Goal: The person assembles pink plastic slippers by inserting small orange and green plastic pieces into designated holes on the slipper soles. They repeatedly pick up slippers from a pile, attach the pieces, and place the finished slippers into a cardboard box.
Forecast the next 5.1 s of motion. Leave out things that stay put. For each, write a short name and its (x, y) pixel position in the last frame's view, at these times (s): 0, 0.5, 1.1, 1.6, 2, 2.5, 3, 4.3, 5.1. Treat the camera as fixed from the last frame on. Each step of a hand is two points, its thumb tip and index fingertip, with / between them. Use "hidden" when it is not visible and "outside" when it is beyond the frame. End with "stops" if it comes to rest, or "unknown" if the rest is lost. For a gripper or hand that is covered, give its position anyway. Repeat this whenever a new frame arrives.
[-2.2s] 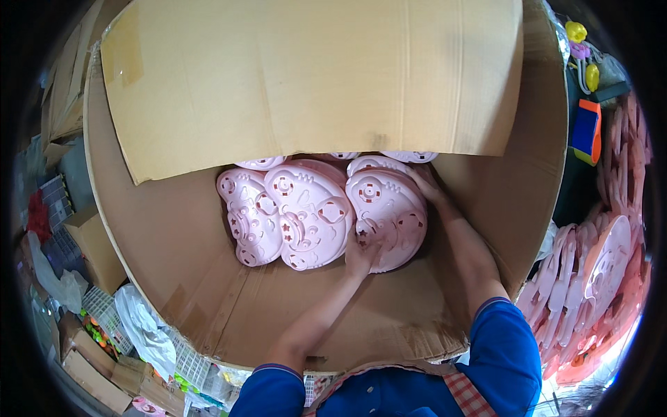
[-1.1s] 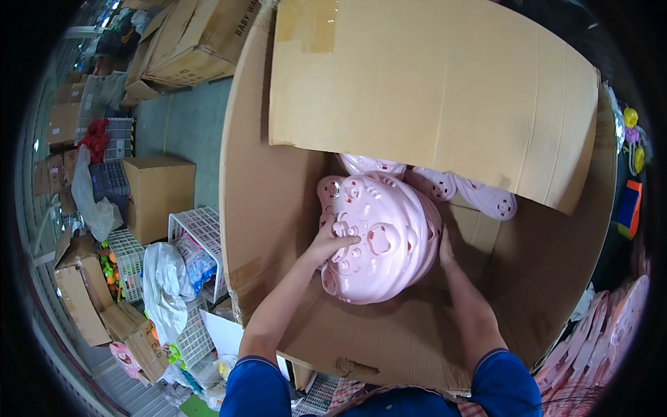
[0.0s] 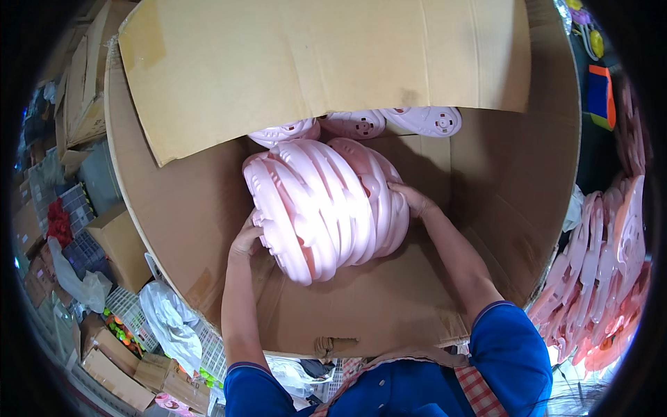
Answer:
stack of pink plastic panels: (325, 211) (316, 237) (495, 390) (524, 349) stops
pink crescent plastic panel: hidden hidden hidden hidden (523, 404) (479, 360) (484, 374) stops
small teal plastic peg: hidden hidden hidden hidden hidden (504, 376) hidden (491, 385) (491, 385)
left hand: (268, 229)/(269, 201) (187, 297)/(181, 208) outside/(535, 411) (541, 363)/(562, 350) (519, 402)/(534, 389) (476, 361)/(461, 360) (505, 359)/(508, 358) (481, 371)/(487, 369) (473, 379)/(476, 378)
right hand: (384, 181)/(370, 183) (463, 247)/(432, 212) (474, 392)/(483, 381) (499, 370)/(492, 347) (484, 371)/(486, 364) (498, 365)/(504, 367) (495, 368)/(502, 366) (482, 377)/(487, 375) (501, 373)/(506, 373)

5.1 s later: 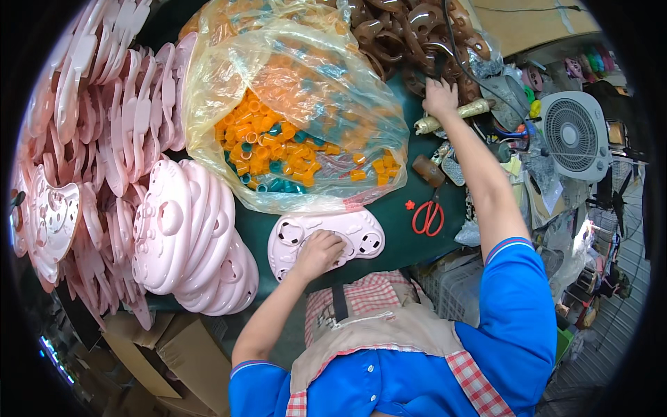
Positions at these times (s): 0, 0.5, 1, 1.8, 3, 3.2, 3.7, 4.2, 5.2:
pink crescent plastic panel: (326, 236) (326, 236) (326, 236) (317, 231) (247, 65) stops
pink crescent plastic panel: hidden hidden hidden hidden (279, 270) (328, 234) stops
brown translucent curved cover: hidden (358, 272) (321, 241) (320, 235) hidden hidden hidden hidden hidden
small teal plastic peg: hidden hidden hidden hidden (366, 160) (351, 205) (319, 243) stops
left hand: (340, 254)/(343, 244) (345, 284)/(335, 260) (320, 254)/(305, 240) (285, 248)/(268, 246) (265, 286)/(256, 272) (313, 253)/(323, 250) (300, 198)/(297, 194) (309, 212)/(303, 200) (327, 251)/(320, 244)
right hand: (423, 98)/(425, 81) (354, 275)/(344, 248) (334, 243)/(332, 229) (354, 220)/(364, 213) (359, 163)/(362, 146) (350, 208)/(350, 191) (349, 197)/(344, 182) (346, 244)/(340, 236) (410, 60)/(423, 52)

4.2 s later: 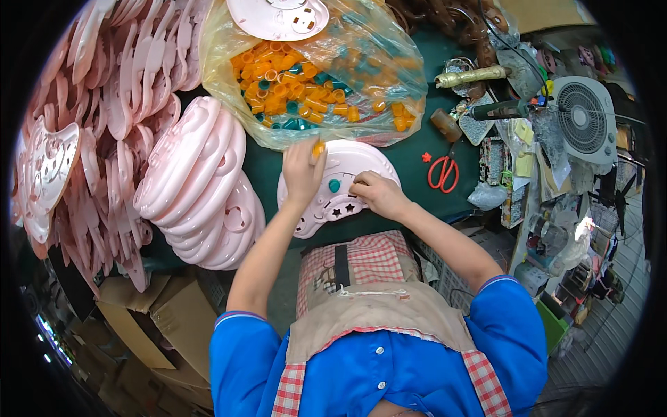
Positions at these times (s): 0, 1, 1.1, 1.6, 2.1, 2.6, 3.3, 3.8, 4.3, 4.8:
pink crescent plastic panel: (339, 181) (339, 181) (339, 181) (339, 181) (339, 181) (335, 179) (213, 9) stops
pink crescent plastic panel: hidden hidden hidden hidden hidden hidden (186, 153) (217, 186) (316, 202) (337, 183)
brown translucent curved cover: hidden (436, 8) (430, 8) (346, 206) (332, 192) (338, 184) hidden hidden hidden hidden
small teal plastic peg: hidden hidden hidden hidden hidden hidden (345, 91) (396, 110) (443, 160) (329, 184)
small orange plastic peg: (318, 149) hidden hidden (319, 204) (319, 204) (319, 196) hidden hidden hidden hidden
left hand: (324, 157)/(319, 142) (339, 200)/(332, 192) (340, 200)/(330, 192) (342, 224)/(321, 203) (335, 203)/(322, 192) (298, 194)/(282, 192) (167, 154)/(160, 158) (194, 202)/(158, 184) (323, 223)/(319, 214) (309, 171)/(320, 185)
right hand: (360, 193)/(355, 185) (433, 23)/(447, 17) (432, 22)/(441, 20) (355, 212)/(355, 190) (341, 185)/(342, 180) (372, 177)/(385, 169) (343, 102)/(339, 84) (385, 117)/(390, 103) (432, 159)/(438, 150) (327, 188)/(325, 179)

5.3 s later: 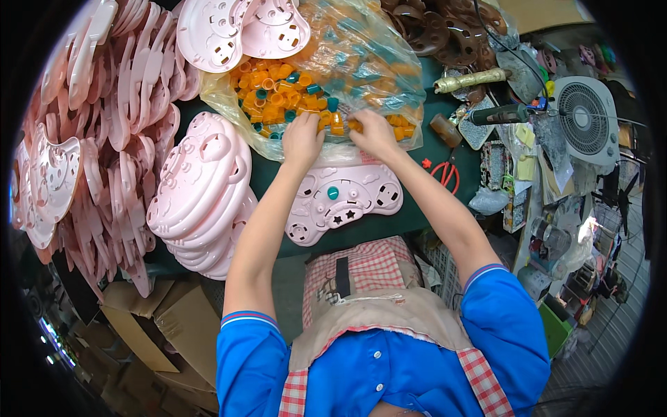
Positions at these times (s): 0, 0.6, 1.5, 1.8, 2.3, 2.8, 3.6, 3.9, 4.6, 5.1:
pink crescent plastic panel: (340, 194) (340, 194) (340, 194) (340, 194) (340, 194) (336, 162) outside stops
pink crescent plastic panel: hidden hidden hidden hidden hidden hidden (230, 182) (348, 186) stops
brown translucent curved cover: hidden hidden (351, 203) (335, 194) (334, 182) (331, 183) hidden hidden hidden hidden
small teal plastic peg: (332, 193) (332, 193) (332, 193) (332, 193) (324, 191) (310, 187) hidden hidden hidden hidden
small teal plastic peg: hidden hidden hidden hidden hidden hidden (350, 98) (364, 146) (343, 192) (343, 192)
small orange plastic peg: (354, 125) (360, 192) hidden hidden hidden hidden hidden hidden hidden hidden
left hand: (320, 133)/(317, 124) (334, 211)/(329, 204) (343, 224)/(325, 202) (330, 211)/(314, 195) (334, 178)/(331, 168) (270, 209)/(261, 192) (226, 216)/(197, 201) (336, 203)/(354, 205) (309, 125)/(308, 114) (336, 215)/(332, 204)
right hand: (351, 137)/(352, 125) (350, 199)/(358, 189) (357, 206)/(359, 190) (352, 206)/(352, 181) (337, 174)/(340, 167) (398, 192)/(417, 174) (341, 105)/(352, 91) (364, 156)/(367, 137) (340, 130)/(338, 113) (361, 205)/(364, 191)

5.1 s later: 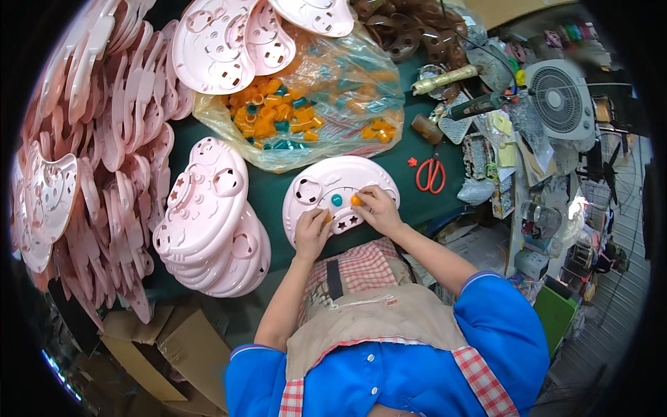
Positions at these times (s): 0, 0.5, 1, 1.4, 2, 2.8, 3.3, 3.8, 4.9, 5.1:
pink crescent plastic panel: (340, 195) (340, 195) (340, 195) (340, 195) (340, 195) (295, 4) (350, 41) stops
pink crescent plastic panel: hidden hidden hidden hidden hidden (204, 196) (258, 204) (337, 188) stops
brown translucent curved cover: hidden hidden (406, 44) (354, 222) (339, 197) hidden hidden hidden hidden hidden
small teal plastic peg: hidden hidden hidden hidden hidden hidden (328, 118) (336, 189) stops
left hand: (332, 222)/(327, 212) (342, 224)/(332, 204) (341, 212)/(338, 198) (353, 239)/(338, 219) (339, 197)/(333, 187) (187, 185)/(166, 173) (262, 225)/(236, 219) (329, 211)/(349, 230) (331, 214)/(323, 204) (330, 222)/(325, 210)
right hand: (355, 210)/(356, 196) (392, 120)/(392, 95) (405, 62)/(409, 55) (362, 230)/(359, 202) (340, 190)/(343, 187) (337, 70)/(332, 60) (331, 126)/(324, 117) (329, 191)/(340, 187) (350, 189)/(363, 188) (413, 85)/(422, 83)

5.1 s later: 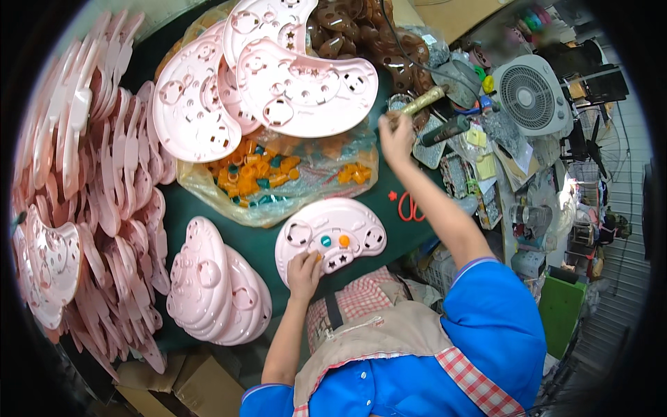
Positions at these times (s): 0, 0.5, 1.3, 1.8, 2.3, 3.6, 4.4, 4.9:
pink crescent plastic panel: (328, 236) (328, 236) (328, 236) (323, 227) (201, 95) (181, 139) stops
pink crescent plastic panel: hidden hidden hidden hidden (198, 262) (319, 241) stops
brown translucent curved cover: hidden (412, 71) (319, 239) (327, 235) hidden hidden hidden hidden
left hand: (321, 264)/(315, 254) (323, 261)/(298, 244) (323, 250)/(307, 240) (289, 246)/(271, 246) (179, 272)/(163, 263) (285, 227)/(286, 228) (311, 266)/(304, 256) (312, 270)/(308, 262)
right hand: (381, 119)/(390, 115) (399, 82)/(425, 71) (324, 229)/(325, 221) (357, 216)/(379, 206) (277, 160)/(267, 145) (319, 251)/(313, 246) (331, 248)/(323, 239) (330, 254)/(326, 244)

